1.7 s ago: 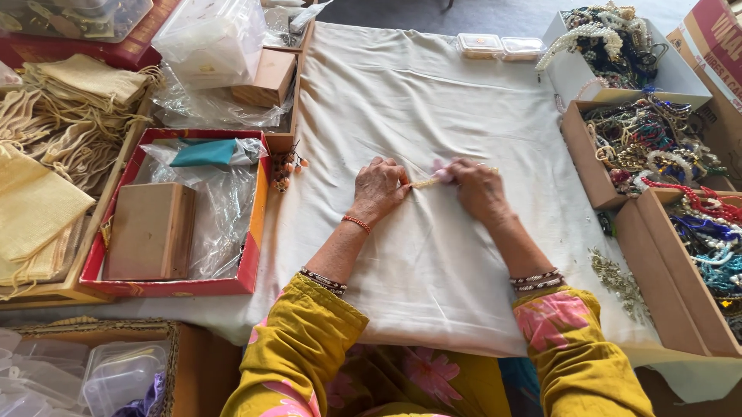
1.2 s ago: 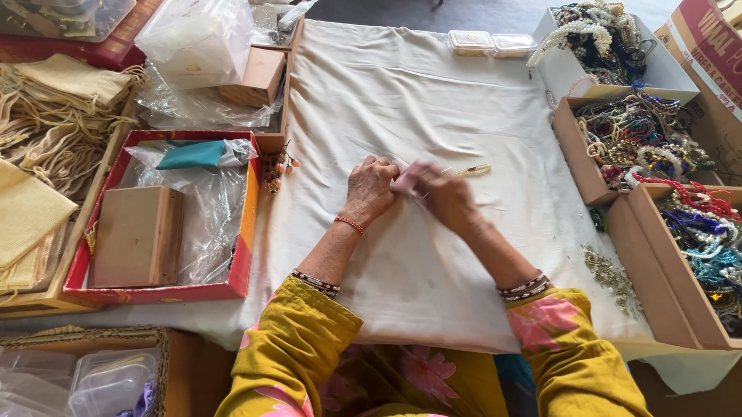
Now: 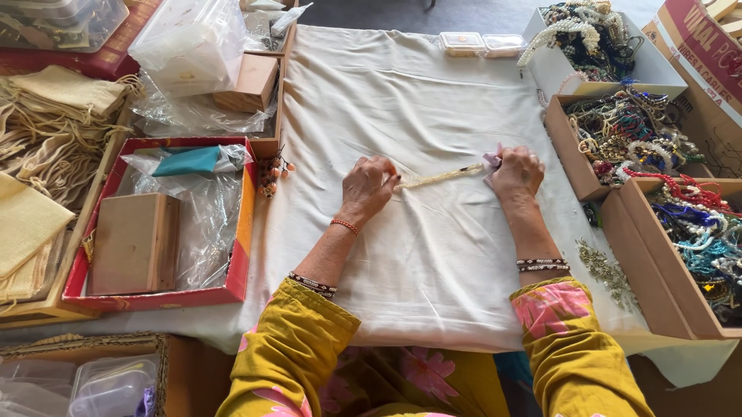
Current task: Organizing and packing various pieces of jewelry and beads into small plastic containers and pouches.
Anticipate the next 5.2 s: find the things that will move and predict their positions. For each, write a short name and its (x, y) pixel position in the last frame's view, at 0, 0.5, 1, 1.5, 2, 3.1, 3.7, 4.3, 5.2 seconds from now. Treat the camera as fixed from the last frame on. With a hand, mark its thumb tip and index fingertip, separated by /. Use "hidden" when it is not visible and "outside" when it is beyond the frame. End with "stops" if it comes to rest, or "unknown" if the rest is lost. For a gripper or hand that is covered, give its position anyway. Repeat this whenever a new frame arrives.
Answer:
cream bead necklace: (438, 177) (428, 185) (426, 176) (457, 171) (441, 178) (468, 172) (466, 172) (405, 174) (368, 178)
small pink cloth: (493, 160) (522, 176) (515, 148) (403, 182) (489, 169) (410, 175) (405, 171) (500, 176) (423, 193)
left hand: (398, 182)/(393, 181) (408, 179)/(404, 176) (396, 182)/(394, 174) (400, 190)/(405, 189) (399, 189)/(401, 190) (396, 188)/(392, 182) (395, 188)/(389, 185) (360, 169)/(358, 166) (414, 170)/(415, 167)
right hand: (489, 158)/(496, 157) (471, 154)/(458, 146) (486, 170)/(500, 147) (411, 186)/(407, 174) (488, 154)/(491, 148) (416, 189)/(405, 176) (411, 183)/(404, 164) (501, 174)/(501, 153) (418, 204)/(415, 189)

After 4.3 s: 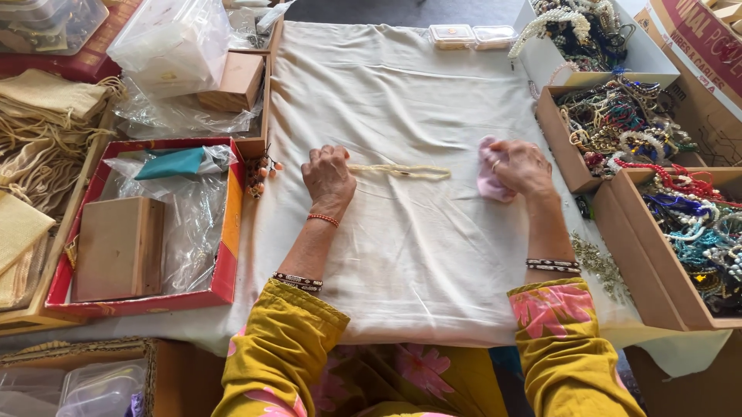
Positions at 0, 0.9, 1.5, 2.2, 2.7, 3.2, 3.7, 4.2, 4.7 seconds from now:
cream bead necklace: (397, 170) (358, 176) (420, 171) (418, 181) (472, 169) (422, 182) (425, 179) (462, 170) (428, 178)
small pink cloth: (493, 170) (415, 189) (488, 164) (452, 168) (414, 167) (429, 160) (464, 163) (406, 180) (456, 149)
left hand: (351, 166)/(349, 163) (405, 166)/(405, 163) (384, 169)/(382, 170) (394, 187)/(391, 186) (417, 185)/(402, 155) (406, 179)/(403, 172) (392, 189)/(385, 187) (393, 186)/(390, 185) (390, 183)/(389, 180)
right hand: (494, 167)/(493, 147) (410, 200)/(407, 185) (482, 154)/(490, 142) (456, 166)/(454, 156) (429, 159)/(425, 141) (419, 169)/(409, 151) (457, 161)/(458, 161) (413, 184)/(408, 177) (454, 147)/(449, 146)

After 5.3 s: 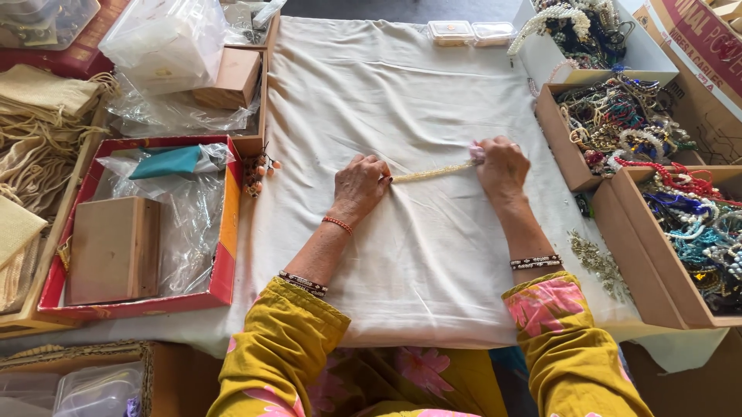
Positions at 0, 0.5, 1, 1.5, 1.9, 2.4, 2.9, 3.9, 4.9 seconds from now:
cream bead necklace: (434, 173) (425, 174) (471, 166) (426, 175) (431, 173) (461, 169) (432, 170) (408, 179) (437, 171)
small pink cloth: (477, 153) (461, 159) (409, 175) (444, 148) (466, 156) (404, 178) (459, 142) (422, 175) (480, 157)
right hand: (478, 152)/(472, 147) (465, 159)/(461, 157) (418, 177)/(414, 167) (446, 146)/(440, 149) (469, 159)/(469, 153) (407, 180)/(405, 170) (458, 142)/(453, 136) (426, 175)/(421, 171) (484, 158)/(477, 151)

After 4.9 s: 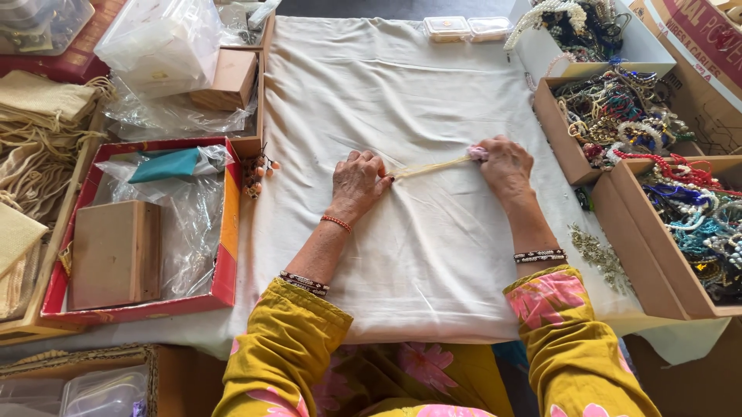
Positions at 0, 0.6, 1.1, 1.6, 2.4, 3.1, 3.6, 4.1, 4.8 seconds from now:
cream bead necklace: (434, 168) (434, 169) (465, 160) (427, 183) (425, 182) (441, 174) (475, 165) (428, 175) (433, 172)
small pink cloth: (477, 153) (476, 136) (424, 167) (465, 155) (452, 138) (495, 157) (418, 171) (457, 145) (474, 148)
left hand: (393, 181)/(381, 178) (395, 183)/(390, 179) (397, 186)/(396, 183) (388, 154)/(392, 153) (410, 161)/(416, 166) (398, 173)/(398, 161) (396, 185)/(392, 182) (398, 184)/(390, 172) (396, 181)/(392, 168)
right hand: (480, 154)/(473, 147) (480, 139)/(473, 125) (412, 189)/(417, 175) (463, 151)/(465, 150) (446, 141)/(448, 136) (484, 163)/(494, 152) (420, 176)/(413, 170) (454, 145)/(451, 138) (469, 150)/(470, 145)

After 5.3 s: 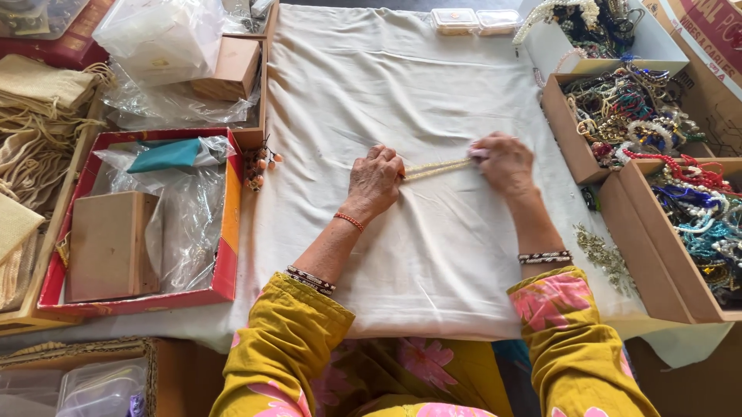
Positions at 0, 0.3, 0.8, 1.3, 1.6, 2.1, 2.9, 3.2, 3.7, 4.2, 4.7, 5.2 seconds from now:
cream bead necklace: (438, 169) (437, 170) (435, 169) (472, 163) (442, 167) (476, 162) (484, 161) (451, 167) (419, 174) (425, 173) (449, 166) (417, 171)
small pink cloth: (478, 152) (471, 139) (467, 153) (412, 171) (487, 153) (413, 171) (426, 168) (505, 150) (434, 165) (443, 151) (497, 150) (433, 166)
right hand: (474, 154)/(472, 150) (464, 138)/(466, 129) (464, 156)/(462, 150) (416, 169)/(409, 157) (480, 155)/(477, 152) (420, 174)/(415, 166) (426, 172)/(423, 163) (498, 151)/(502, 148) (436, 165)/(437, 160) (442, 148)/(442, 143) (492, 152)/(492, 151) (434, 167)/(434, 159)

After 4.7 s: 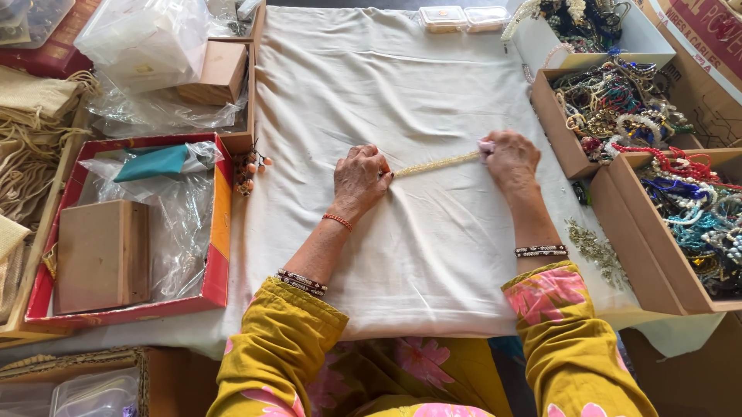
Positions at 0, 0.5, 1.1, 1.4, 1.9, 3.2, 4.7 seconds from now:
cream bead necklace: (438, 163) (406, 169) (469, 162) (413, 164) (469, 159) (432, 162) (432, 161)
small pink cloth: (486, 146) (422, 163) (407, 163) (443, 157) (406, 167) (481, 140) (497, 142)
left hand: (392, 177)/(386, 175) (390, 178)/(387, 174) (392, 176)/(378, 161) (386, 173)/(380, 170) (386, 174)/(381, 175) (388, 172)/(385, 171) (387, 172)/(383, 167)
right hand: (481, 147)/(481, 146) (423, 165)/(423, 157) (414, 162)/(405, 153) (440, 159)/(437, 154) (409, 162)/(403, 154) (474, 142)/(476, 137) (496, 148)/(495, 133)

